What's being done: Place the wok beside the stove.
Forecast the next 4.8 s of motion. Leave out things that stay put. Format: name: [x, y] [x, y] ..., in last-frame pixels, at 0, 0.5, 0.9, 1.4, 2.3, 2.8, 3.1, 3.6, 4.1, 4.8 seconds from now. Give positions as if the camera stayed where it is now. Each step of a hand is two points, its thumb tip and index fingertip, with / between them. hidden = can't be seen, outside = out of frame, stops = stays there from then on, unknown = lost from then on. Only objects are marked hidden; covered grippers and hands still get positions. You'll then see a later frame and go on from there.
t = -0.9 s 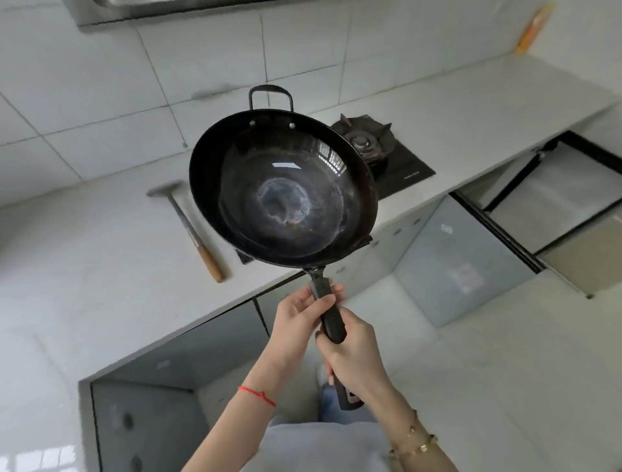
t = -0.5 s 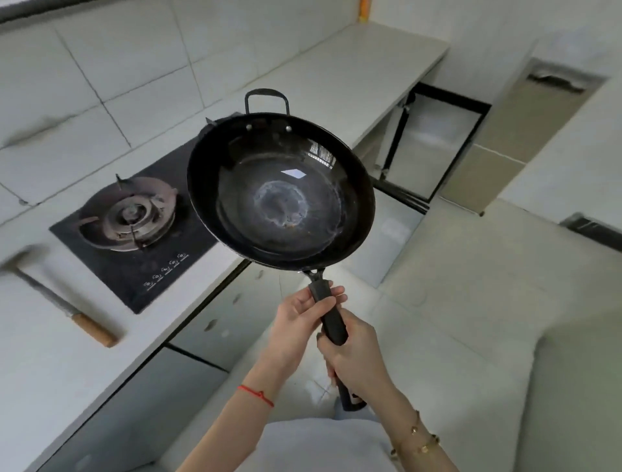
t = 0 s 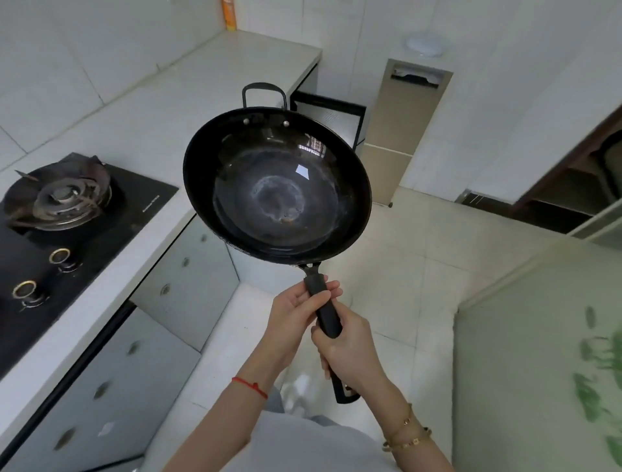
black wok with long handle: [278, 192] [348, 123] [354, 81] [311, 51] [169, 55] [135, 72] [134, 83] stops
left hand: [324, 294]/[328, 280] [374, 196]/[375, 189] [380, 141]/[380, 137] [350, 92]/[348, 90] [220, 88]/[217, 89] [190, 99]/[187, 99] [189, 107]/[187, 108] [187, 112]/[186, 113] [190, 113]/[180, 115] [188, 114]/[179, 117]
right hand: [319, 331]/[315, 324] [368, 216]/[369, 209] [375, 155]/[375, 151] [353, 105]/[354, 102] [225, 93]/[226, 92] [194, 106]/[192, 106] [193, 114]/[189, 115] [191, 120]/[191, 119] [195, 125]/[198, 125] [193, 124]/[195, 123]

